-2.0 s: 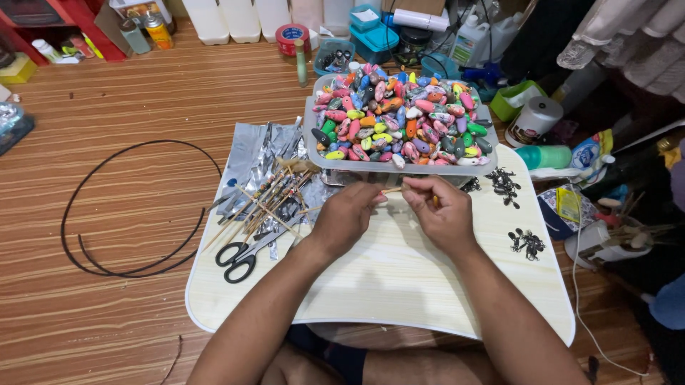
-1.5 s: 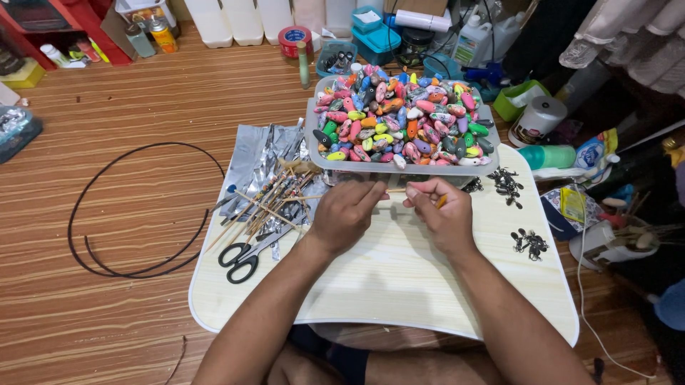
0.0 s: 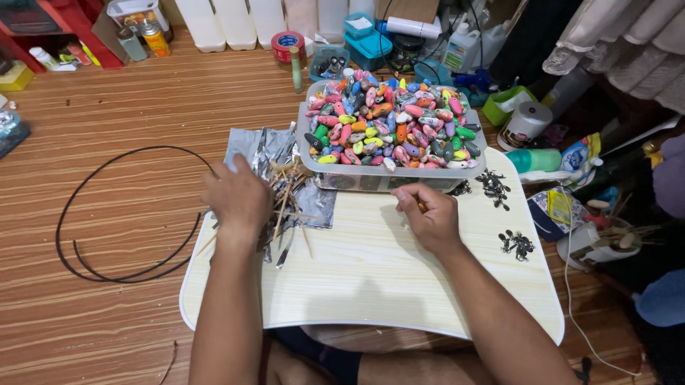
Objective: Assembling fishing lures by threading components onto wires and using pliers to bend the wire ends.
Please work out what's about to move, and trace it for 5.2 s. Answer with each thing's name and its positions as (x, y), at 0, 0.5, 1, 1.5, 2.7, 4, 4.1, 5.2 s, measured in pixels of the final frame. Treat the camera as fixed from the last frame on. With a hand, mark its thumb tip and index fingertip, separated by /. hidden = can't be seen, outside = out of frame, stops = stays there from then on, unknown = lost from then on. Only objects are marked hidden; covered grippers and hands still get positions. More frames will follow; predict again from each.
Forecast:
thin yellow stick tool: (422, 206) (421, 207) (393, 212) (392, 212) (389, 207) stops
bundle of wooden skewers: (283, 198) (283, 198) (279, 199) (278, 201) (281, 201) (270, 192) (268, 187) (255, 207)
left hand: (262, 181)/(238, 161) (245, 187)/(241, 171) (261, 186)/(247, 181) (295, 182)/(277, 159) (301, 201)/(280, 169) (280, 187)/(264, 162) (275, 183)/(261, 157) (271, 173)/(261, 162)
right hand: (399, 194)/(393, 200) (400, 194)/(393, 202) (384, 221)/(380, 215) (387, 222)/(381, 214) (395, 218)/(383, 206) stops

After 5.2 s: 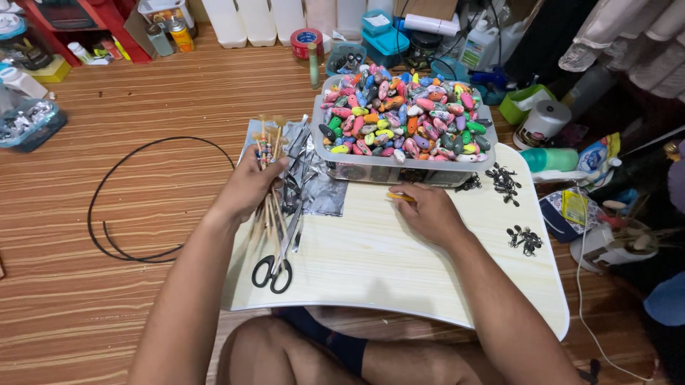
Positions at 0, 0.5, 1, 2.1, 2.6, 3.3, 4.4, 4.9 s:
thin yellow stick tool: (400, 197) (400, 195) (403, 192) (396, 212) (410, 199) hidden (378, 255) (378, 255)
bundle of wooden skewers: (268, 187) (275, 191) (270, 191) (378, 218) (394, 201) (389, 205) (399, 209) (399, 209)
left hand: (284, 161)/(274, 150) (288, 166)/(273, 160) (281, 168)/(273, 170) (385, 201)/(367, 197) (398, 216)/(382, 213) (286, 191)/(268, 173) (336, 175)/(317, 136) (330, 157)/(313, 132)
right hand: (401, 206)/(392, 194) (399, 207)/(391, 194) (401, 204)/(391, 189) (378, 252)/(382, 197) (421, 218)/(403, 192) (408, 225)/(407, 188) (484, 147)/(488, 155) (498, 149)/(490, 152)

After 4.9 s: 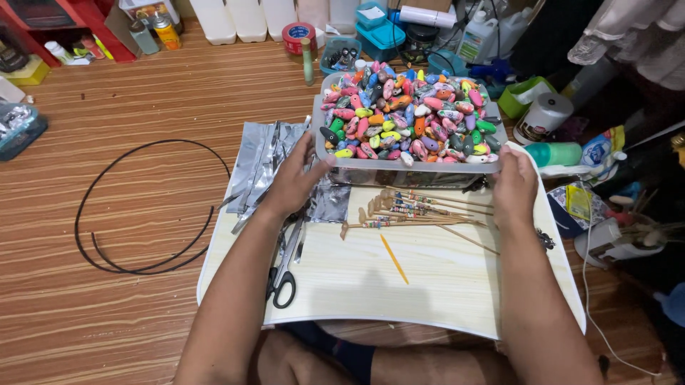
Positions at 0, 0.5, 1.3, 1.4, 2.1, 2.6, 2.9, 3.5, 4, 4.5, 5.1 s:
silver foil strip: hidden hidden hidden hidden hidden (290, 203) (291, 202) (388, 202) (474, 164) (411, 191) (400, 216)
silver foil strip: hidden hidden hidden hidden hidden hidden hidden (367, 236) (382, 217) (393, 216) (396, 212)
left hand: (332, 163)/(312, 136) (331, 155)/(322, 129) (336, 151)/(326, 123) (337, 151)/(320, 128) (304, 199)/(277, 178) (296, 190)/(291, 190) (295, 181)/(295, 176) (391, 190)/(393, 184) (390, 205)/(397, 194) (388, 200)/(388, 190) (386, 196)/(395, 191)
right hand: (506, 149)/(497, 151) (510, 154)/(505, 153) (514, 149)/(505, 146) (516, 149)/(506, 146) (428, 181)/(428, 178) (425, 185)/(423, 182) (416, 191)/(417, 184) (411, 202)/(418, 176) (476, 165)/(466, 163) (415, 193)/(407, 196) (393, 209)/(400, 191)

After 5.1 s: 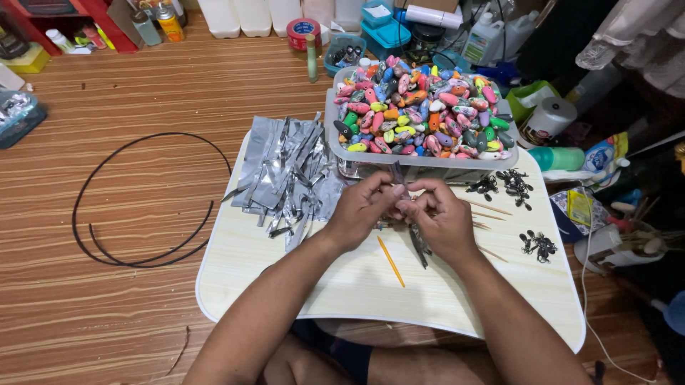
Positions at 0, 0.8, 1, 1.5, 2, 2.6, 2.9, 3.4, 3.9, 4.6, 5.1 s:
silver foil strip: (405, 209) hidden hidden hidden hidden hidden hidden (394, 225) (391, 240) (395, 271) (395, 271)
left hand: (396, 192)/(404, 187) (382, 175)/(394, 173) (385, 179)/(394, 187) (396, 185)/(400, 185) (393, 187)/(399, 190) (388, 181)/(396, 185) (386, 179)/(398, 179) (402, 190)/(405, 180) (400, 188)/(398, 176) stops
right hand: (401, 205)/(409, 187) (403, 205)/(403, 187) (401, 205)/(399, 196) (402, 205)/(406, 196) (400, 206)/(407, 194) (397, 209)/(404, 204) (398, 205)/(401, 210) (405, 199)/(408, 192) (415, 194)/(411, 192) (415, 195)/(414, 194) (419, 193)/(418, 192)

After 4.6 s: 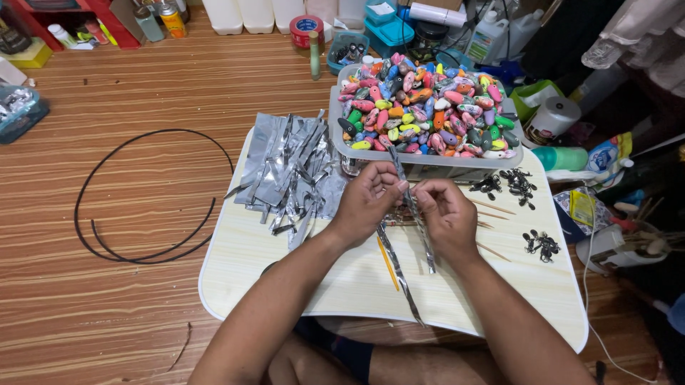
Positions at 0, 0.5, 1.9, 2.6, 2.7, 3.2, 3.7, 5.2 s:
silver foil strip: (412, 206) (414, 205) (409, 211) (402, 197) (400, 196) (426, 195) (401, 202) (405, 206)
left hand: (404, 185)/(398, 171) (406, 184)/(400, 172) (396, 190)/(393, 190) (389, 174)/(392, 187) (385, 173)/(386, 184) (376, 230)/(374, 214) (376, 171)/(376, 163) (383, 174)/(383, 166)
right hand: (418, 193)/(416, 191) (421, 190)/(421, 189) (402, 205)/(401, 210) (403, 205)/(404, 210) (401, 209)/(403, 212) (420, 191)/(416, 195) (400, 213)/(401, 205) (399, 211)/(401, 204)

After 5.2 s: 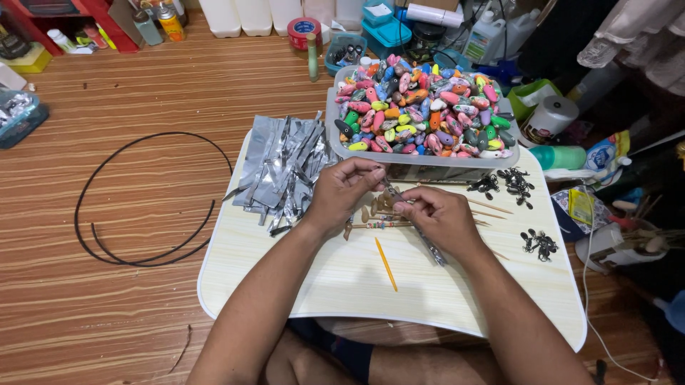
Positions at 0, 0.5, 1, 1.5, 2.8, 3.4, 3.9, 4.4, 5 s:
silver foil strip: (405, 206) (399, 209) (404, 208) (401, 203) (403, 201) (402, 199) (397, 197) (390, 191) (380, 182)
left hand: (382, 175)/(382, 167) (379, 176)/(380, 170) (383, 175)/(384, 170) (394, 187)/(395, 182) (398, 193)/(397, 185) (397, 191)/(398, 185) (383, 177)/(382, 171) (369, 165)/(368, 157) (343, 146)/(341, 142)
right hand: (398, 212)/(401, 204) (384, 254)/(401, 202) (396, 215)/(393, 211) (402, 208)/(397, 221) stops

